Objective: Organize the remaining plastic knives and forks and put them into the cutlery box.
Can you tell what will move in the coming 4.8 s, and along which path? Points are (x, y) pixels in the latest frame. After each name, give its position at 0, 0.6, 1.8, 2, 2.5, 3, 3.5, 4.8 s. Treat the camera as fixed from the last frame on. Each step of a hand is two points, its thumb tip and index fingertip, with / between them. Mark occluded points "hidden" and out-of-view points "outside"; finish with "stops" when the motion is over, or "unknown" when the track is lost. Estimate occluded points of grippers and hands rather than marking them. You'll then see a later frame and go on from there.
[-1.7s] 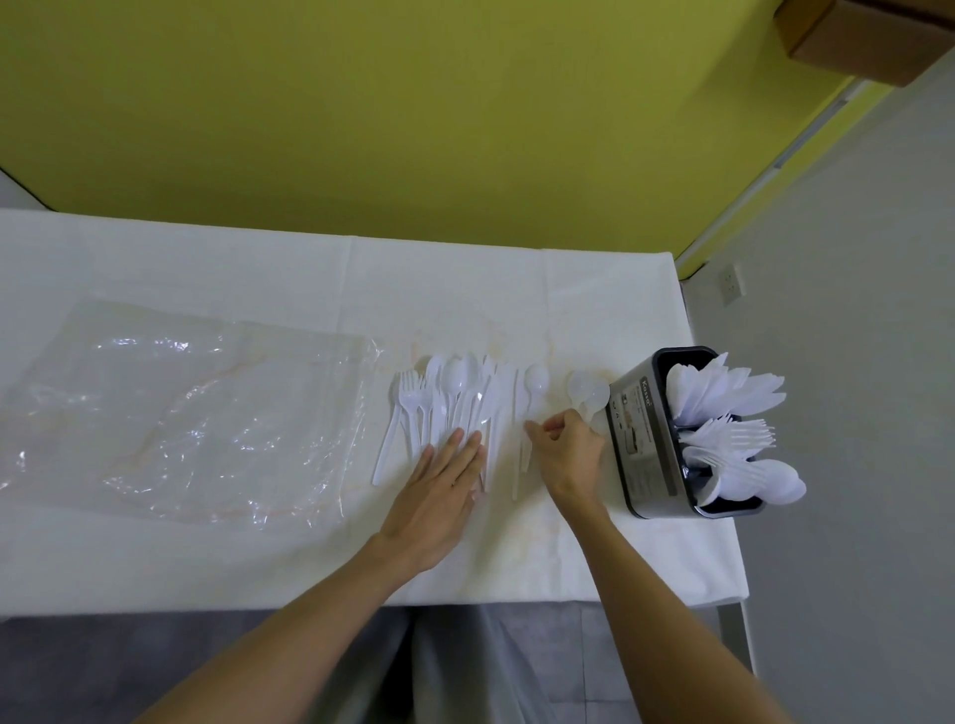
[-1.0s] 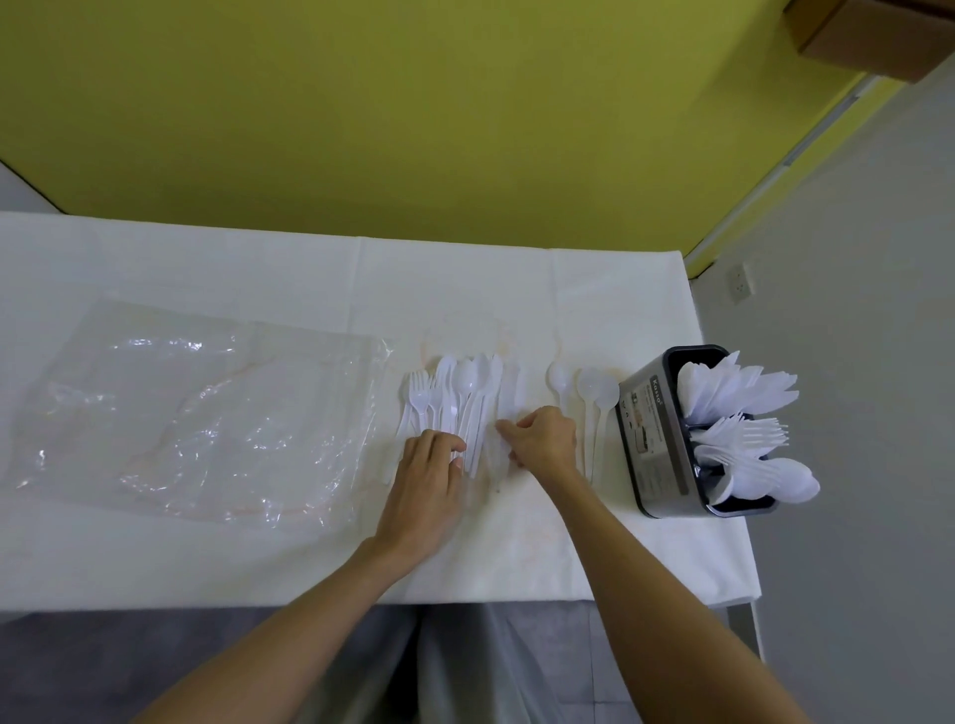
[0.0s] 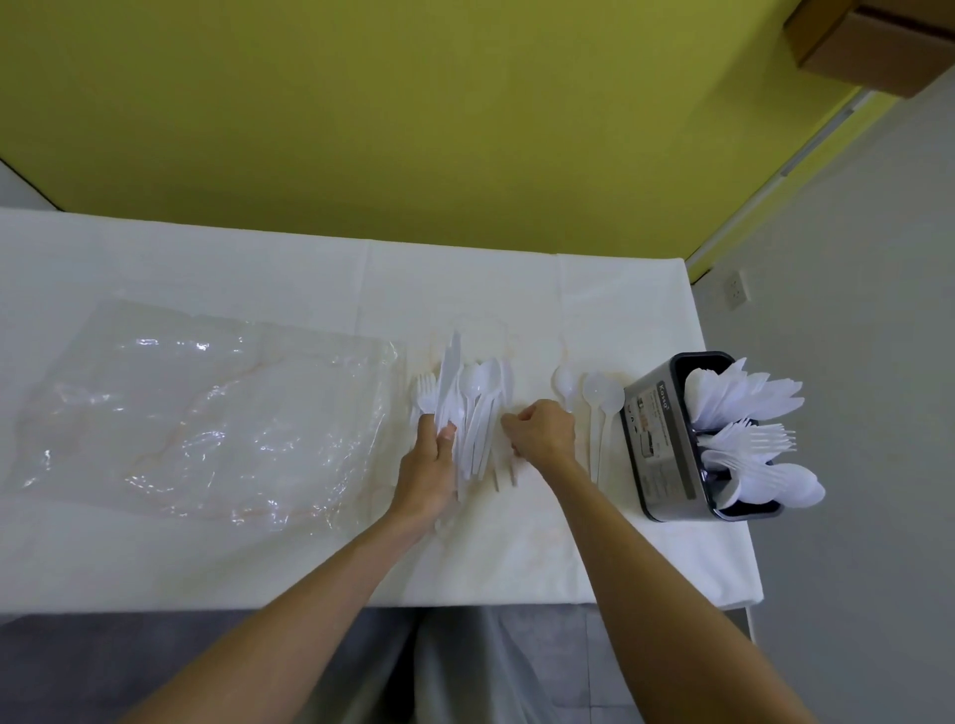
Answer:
bunch of white plastic knives: (446, 396) (474, 402) (420, 404) (415, 405) (420, 409) (427, 409) (411, 406) (394, 412)
left hand: (448, 425)/(445, 433) (474, 430)/(482, 436) (431, 431)/(432, 448) (427, 434)/(430, 450) (429, 440)/(434, 450) (435, 440)/(439, 455) (416, 443)/(420, 442) (400, 454)/(398, 445)
right hand: (513, 422)/(520, 439) (502, 406)/(507, 418) (504, 418)/(514, 409) (533, 427)/(527, 426) (522, 415)/(522, 431) (506, 428)/(500, 447) (477, 412)/(493, 429) (470, 427)/(474, 439)

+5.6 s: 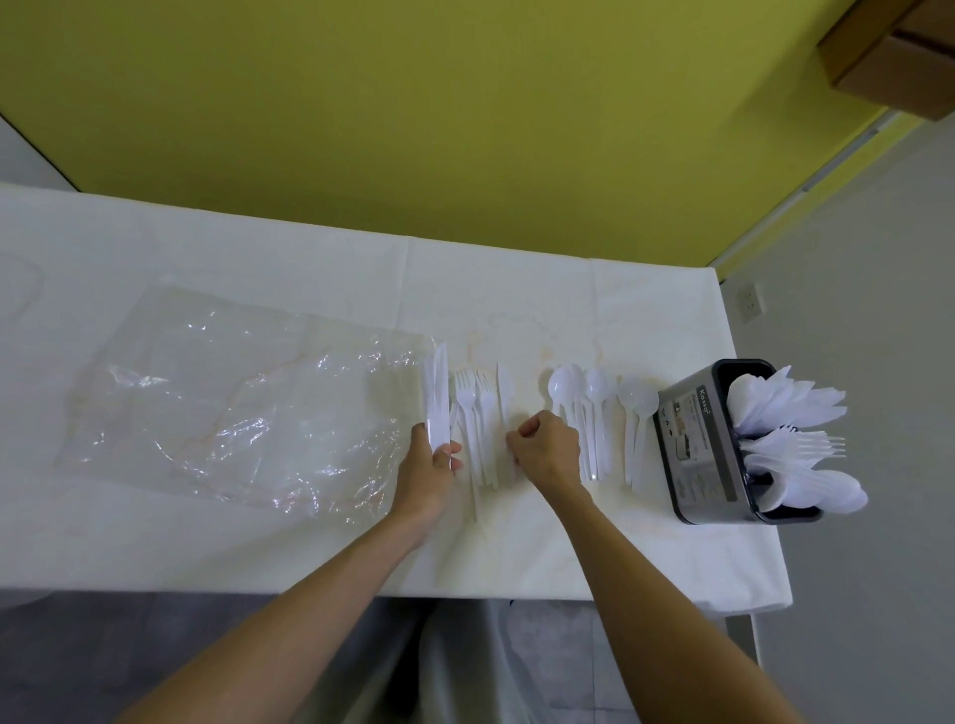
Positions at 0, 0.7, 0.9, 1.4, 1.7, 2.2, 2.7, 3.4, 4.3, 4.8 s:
bunch of white plastic knives: (437, 406) (421, 402) (414, 400) (414, 398) (434, 396) (646, 345) (763, 341) (764, 379) (762, 395) (766, 389)
few white plastic knives: (503, 411) (506, 402) (521, 391) (488, 415) (496, 431) (807, 367) (846, 374) (826, 395) hidden hidden
left hand: (439, 446)/(440, 438) (425, 445)/(425, 432) (419, 440)/(420, 432) (414, 441)/(420, 432) (430, 431)/(435, 435) (646, 382)/(662, 373) (764, 384)/(779, 379) (775, 402)/(777, 388) (748, 418)/(745, 429) (761, 416)/(773, 412)
right hand: (520, 439)/(521, 446) (480, 424)/(500, 424) (492, 415)/(509, 423) (463, 454)/(487, 461) (500, 455)/(507, 465) (759, 382)/(759, 384) (801, 394)/(816, 398) (859, 412)/(849, 395) (842, 380)/(836, 363) (836, 379)/(829, 370)

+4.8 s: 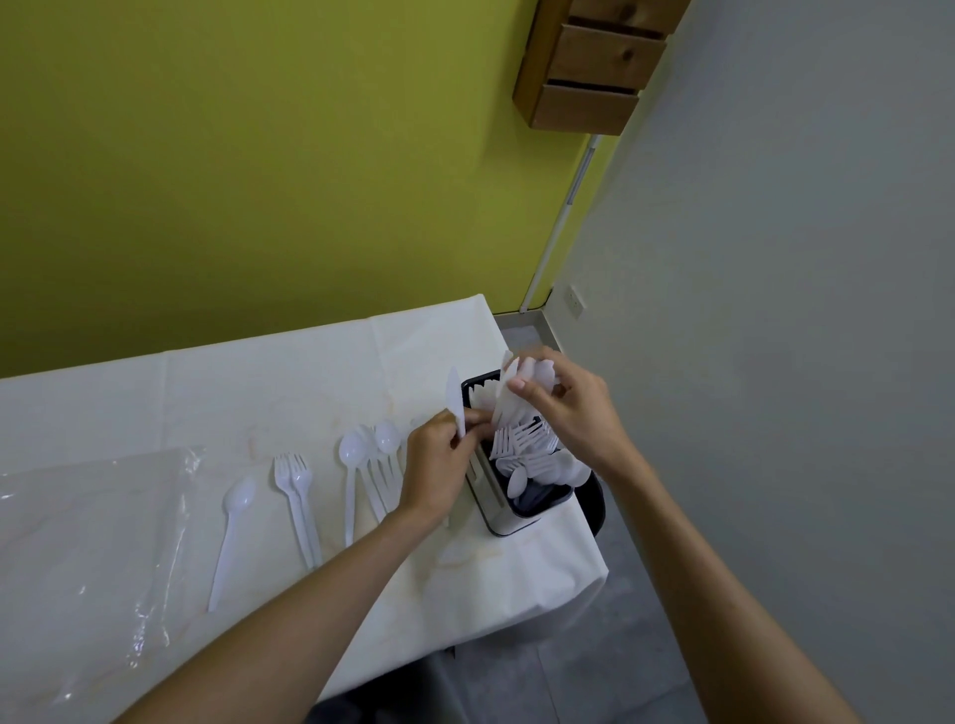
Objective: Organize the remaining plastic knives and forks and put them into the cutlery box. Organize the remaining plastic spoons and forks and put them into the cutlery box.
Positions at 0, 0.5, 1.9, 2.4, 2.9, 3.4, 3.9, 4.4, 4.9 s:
bunch of white plastic forks: (297, 503) (297, 503) (297, 503) (297, 503) (297, 503) (297, 503) (268, 499) (285, 489) (272, 492)
left hand: (487, 425)/(495, 418) (457, 401)/(478, 411) (448, 454)/(471, 419) (363, 475)/(373, 445) (249, 549)/(243, 530) (298, 521)/(283, 537) (272, 519)/(267, 527) (294, 521)/(274, 517) (258, 529)/(264, 533)
right hand: (512, 378)/(512, 370) (498, 388)/(500, 379) (491, 400)/(480, 352) (451, 406)/(419, 368) (380, 517)/(372, 482) (340, 499)/(357, 507) (362, 495)/(364, 492) (376, 489)/(382, 487) (385, 481)/(391, 482)

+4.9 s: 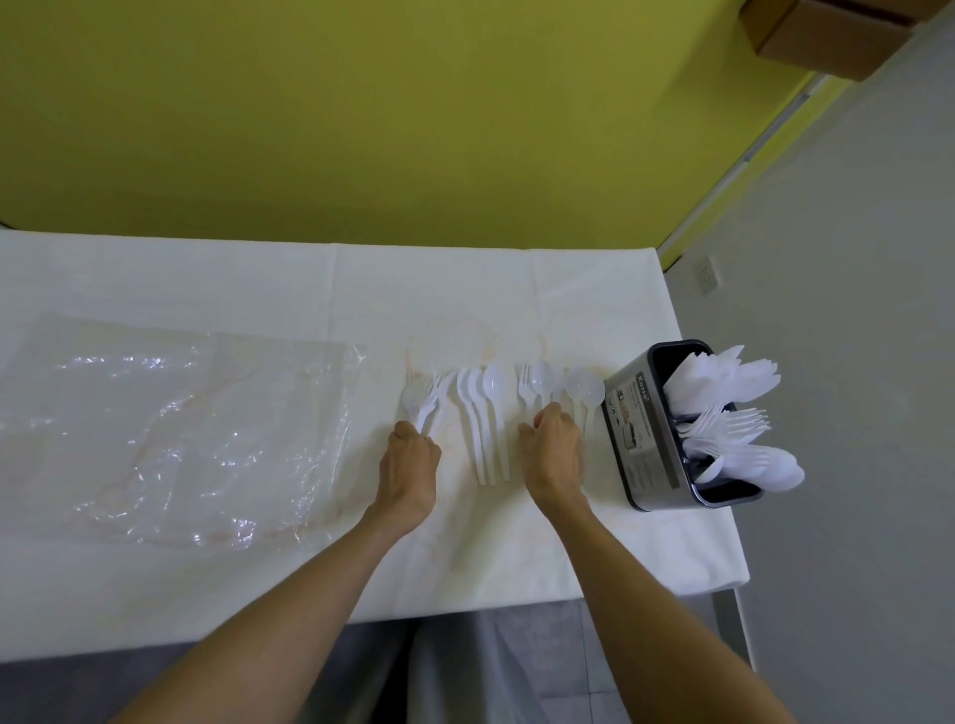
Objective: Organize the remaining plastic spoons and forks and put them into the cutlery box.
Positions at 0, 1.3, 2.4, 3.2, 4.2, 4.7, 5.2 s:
bunch of white plastic forks: (425, 408) (663, 358) (691, 398) (712, 421) hidden hidden hidden
white plastic fork: (527, 397) (882, 406) (828, 398) (755, 390) hidden hidden hidden
left hand: (415, 440)/(418, 445) (697, 398)/(702, 401) (708, 427)/(709, 424) (704, 438)/(700, 443) (686, 450)/(699, 423) (647, 455)/(691, 414) (576, 425)/(596, 396)
right hand: (535, 425)/(539, 427) (880, 411)/(880, 431) (821, 401)/(823, 415) (755, 409)/(751, 411) (796, 454)/(797, 385) (732, 451)/(750, 375) (690, 418)/(689, 364)

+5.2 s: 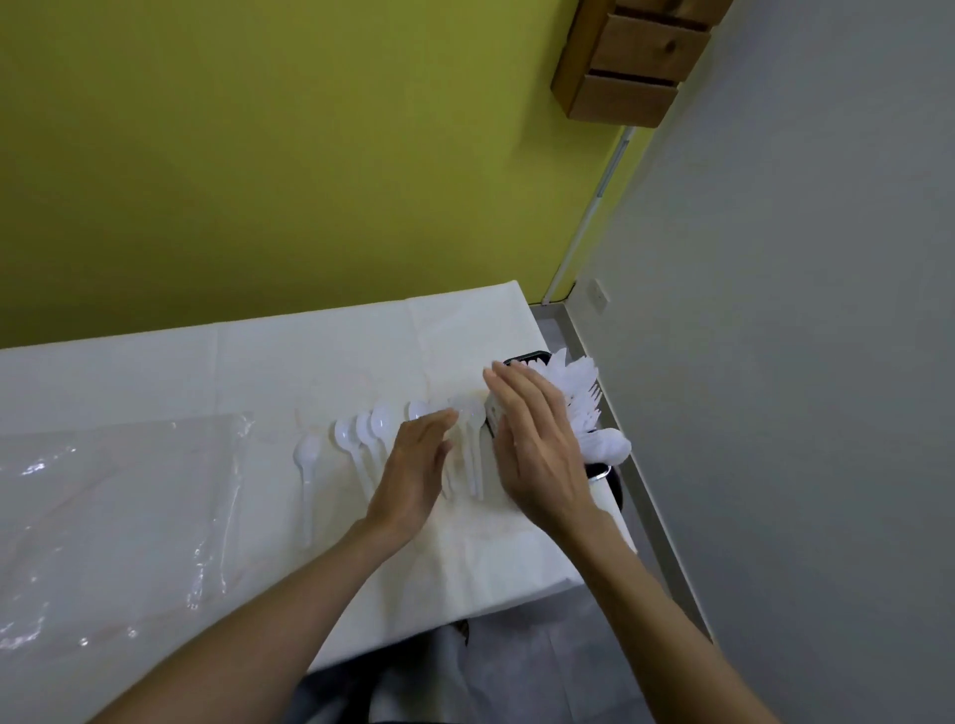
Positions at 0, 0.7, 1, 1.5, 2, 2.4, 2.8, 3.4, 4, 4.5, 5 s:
metal cutlery box with black rim: (549, 430) (549, 430) (549, 430) (549, 430) (549, 430) (549, 430) (549, 430) (549, 430) (549, 430) (549, 430) (461, 365)
bunch of white plastic spoons: (363, 448) (362, 454) (376, 449) (364, 473) (473, 414) (540, 439) (551, 450) (566, 463) (561, 459) (561, 459) hidden
bunch of white plastic spoons: (457, 440) (427, 431) (436, 447) (444, 429) (646, 430) (670, 463) (633, 460) (607, 458) (599, 459) (599, 459) hidden
left hand: (444, 444)/(456, 414) (368, 467)/(337, 470) (400, 469)/(354, 458) (368, 481)/(359, 479) (504, 431)/(509, 429) (569, 453)/(562, 462) (566, 461)/(559, 475) (561, 484)/(560, 453) (482, 434)/(497, 401) (477, 412)/(490, 352) (395, 371)/(406, 325)
right hand: (511, 414)/(496, 370) (415, 446)/(450, 434) (436, 462)/(443, 469) (437, 454)/(427, 460) (623, 433)/(614, 425) (647, 454)/(644, 443) (606, 450)/(605, 465) (597, 485)/(601, 484) (568, 488)/(651, 434) (538, 507)/(613, 455) (479, 401)/(513, 357)

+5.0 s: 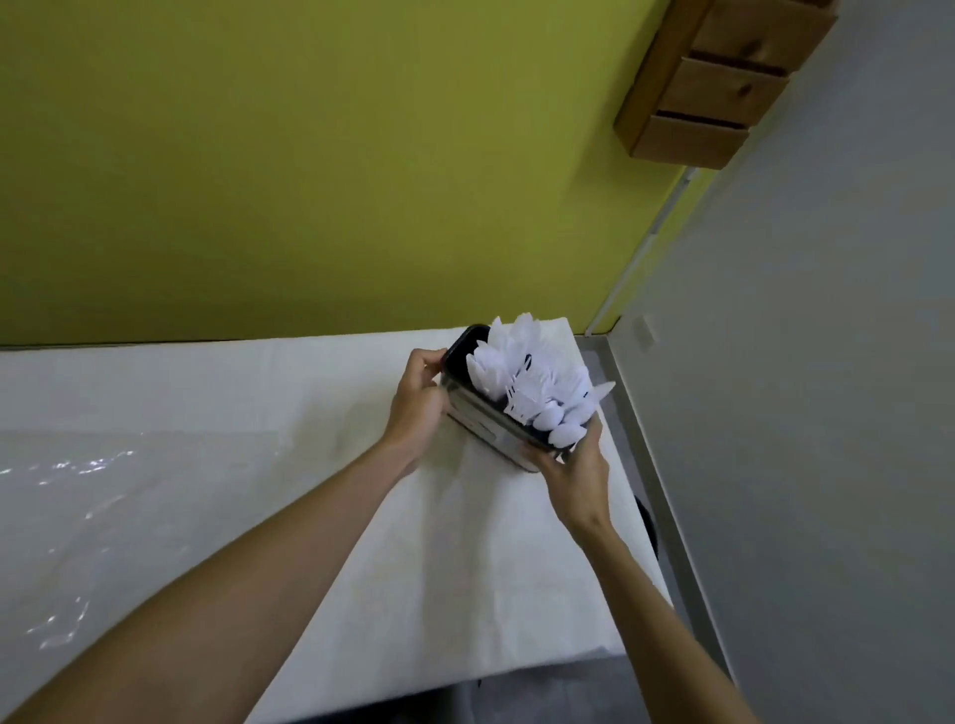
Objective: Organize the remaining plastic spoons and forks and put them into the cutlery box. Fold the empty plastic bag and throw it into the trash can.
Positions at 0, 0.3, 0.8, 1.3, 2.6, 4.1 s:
metal cutlery box with black rim: (507, 406) (404, 365) (387, 359) (395, 362) stops
clear plastic bag: (112, 537) (112, 537) (112, 537) (112, 537) (224, 562) (832, 429)
left hand: (442, 409)/(458, 363) (336, 404)/(339, 363) (316, 394)/(319, 359) (279, 512)/(248, 513) (213, 553)/(183, 556) (716, 435)/(704, 428)
right hand: (525, 447)/(564, 404) (446, 381)/(458, 338) (422, 372)/(433, 338) (466, 459)/(474, 421) (376, 497)/(394, 491) (784, 449)/(776, 458)

